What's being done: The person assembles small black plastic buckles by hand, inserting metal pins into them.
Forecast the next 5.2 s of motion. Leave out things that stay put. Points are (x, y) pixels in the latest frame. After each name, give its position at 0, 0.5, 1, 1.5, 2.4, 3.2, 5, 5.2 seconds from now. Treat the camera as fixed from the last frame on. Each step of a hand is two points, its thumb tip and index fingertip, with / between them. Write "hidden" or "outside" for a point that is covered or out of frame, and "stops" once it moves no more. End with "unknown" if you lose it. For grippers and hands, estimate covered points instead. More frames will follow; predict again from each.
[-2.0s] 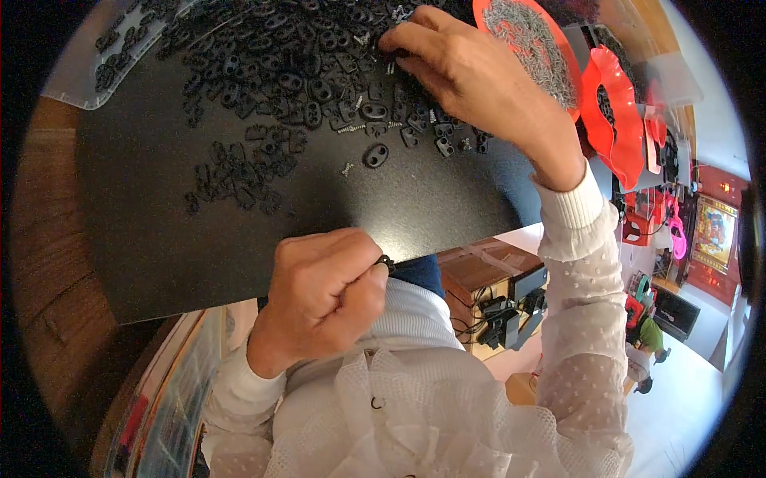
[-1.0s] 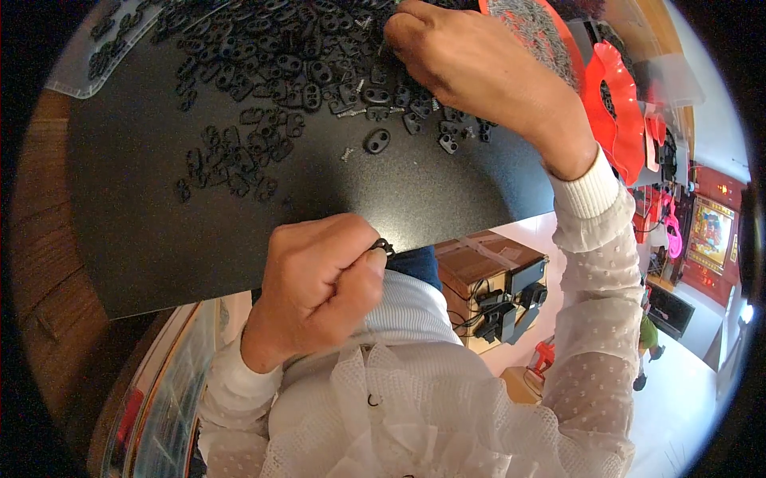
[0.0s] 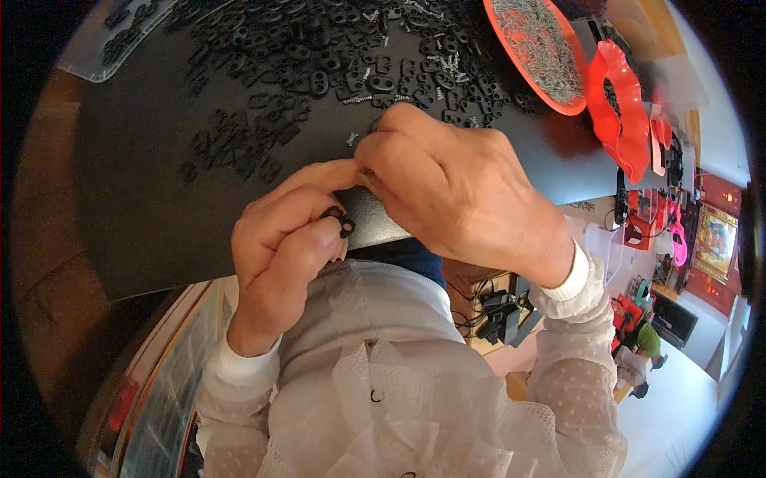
black plastic buckle insert: (339, 221) (339, 213) (350, 215) (357, 210) (363, 210) (368, 220) (376, 230) (373, 226)
small metal spring: hidden hidden hidden hidden (371, 200) (377, 216) (388, 222) (390, 219)
left hand: (320, 226)/(334, 233) (320, 217)/(353, 168) (334, 227)/(352, 223) (341, 220)/(349, 216) (350, 218)/(348, 225) (358, 225)/(347, 239) (360, 232)/(347, 244) (358, 232)/(346, 242)
right hand: (389, 177)/(375, 164) (397, 173)/(375, 153) (397, 160)/(385, 155) (379, 181)/(379, 167) (377, 195)/(390, 194) (379, 208)/(393, 203) (392, 206)/(402, 199) (349, 94)/(352, 73)

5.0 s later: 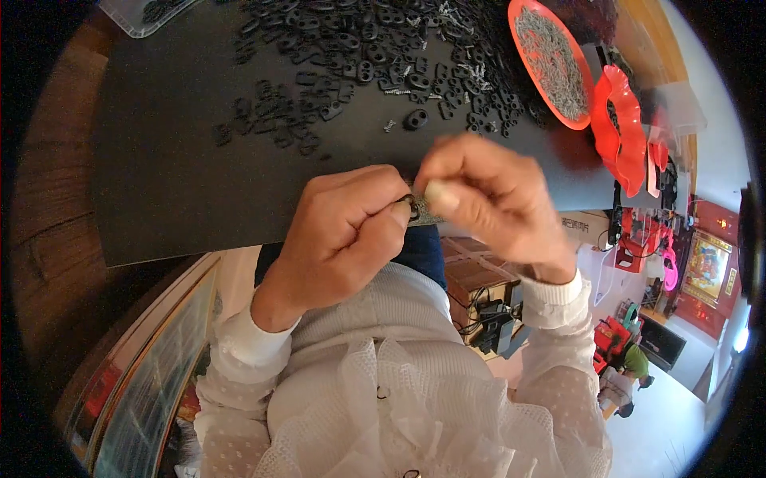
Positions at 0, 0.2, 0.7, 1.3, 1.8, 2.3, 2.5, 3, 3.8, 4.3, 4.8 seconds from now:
black plastic buckle insert: (409, 208) (407, 204) (406, 209) (405, 208) (404, 207) (404, 205) (393, 199) (390, 184) (397, 184) stops
small metal spring: (423, 201) (424, 199) (422, 206) (420, 204) (421, 202) (420, 199) (410, 191) (403, 173) (412, 176) hidden hidden
black oval buckle housing: (365, 72) (365, 72) (365, 72) (368, 80) (367, 82) (363, 82) (384, 104) (421, 154) (428, 164) (417, 173) (417, 174)
left hand: (394, 209)/(380, 220) (392, 208)/(379, 218) (394, 213)/(381, 224) (392, 212)/(380, 219) (392, 212)/(377, 220) (392, 209)/(379, 219) (382, 202)/(372, 215) (378, 182)/(378, 210) (387, 187)/(382, 211) (387, 182)/(377, 208) (393, 184)/(381, 213)
right hand: (429, 184)/(437, 181) (393, 84)/(398, 67) (417, 71)/(392, 49) (385, 87)/(375, 63) (390, 89)/(380, 62) (367, 88)/(380, 70) (380, 94)/(401, 110) (421, 127)/(423, 159) (426, 143)/(432, 167) (415, 154)/(420, 172) (412, 155)/(424, 177)

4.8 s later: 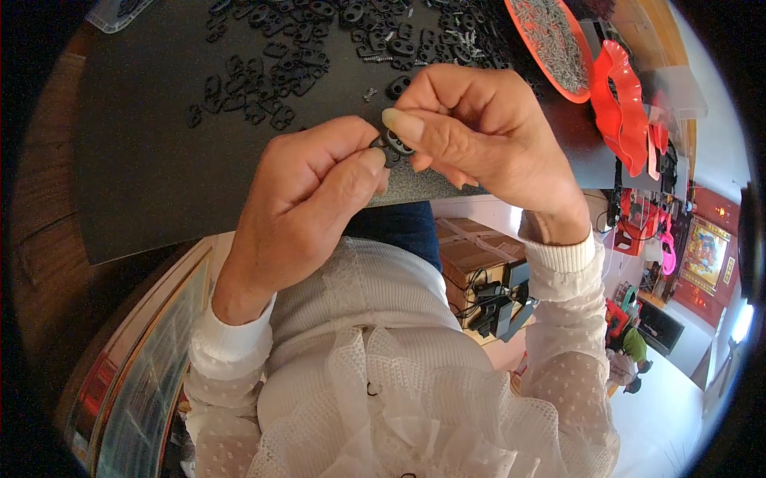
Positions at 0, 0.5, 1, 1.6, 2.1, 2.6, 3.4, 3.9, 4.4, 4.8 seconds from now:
black oval buckle housing: (400, 142) (391, 145) (382, 136) (389, 152) (391, 154) (390, 152) (384, 153) (388, 161) (378, 168) (366, 167)
left hand: (375, 156)/(363, 189) (369, 157)/(366, 188) (355, 152)/(364, 188) (366, 136)/(377, 162) (370, 145)/(371, 173) (367, 146)/(365, 172) (359, 138)/(362, 168) (357, 147)/(354, 182) (353, 157)/(345, 193) (340, 155)/(342, 182)
right hand: (394, 121)/(410, 148) (386, 125)/(407, 149) (371, 185)/(377, 117) (381, 188)/(384, 123) (377, 186)/(392, 128) (380, 184)/(402, 141) (378, 188)/(376, 121) (389, 186)/(402, 147) (370, 200)/(392, 157) (365, 193)/(394, 163)

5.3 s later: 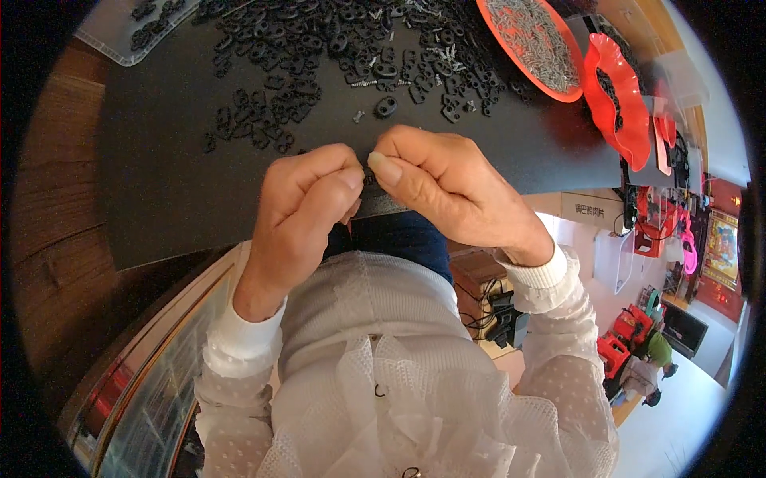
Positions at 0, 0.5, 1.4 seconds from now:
black oval buckle housing: (369, 177) (368, 177) (411, 157)
left hand: (348, 175)/(344, 203) (383, 192)/(361, 183) (338, 154)/(350, 185)
right hand: (379, 169)/(390, 182) (380, 156)/(401, 195) (432, 143)/(441, 170)

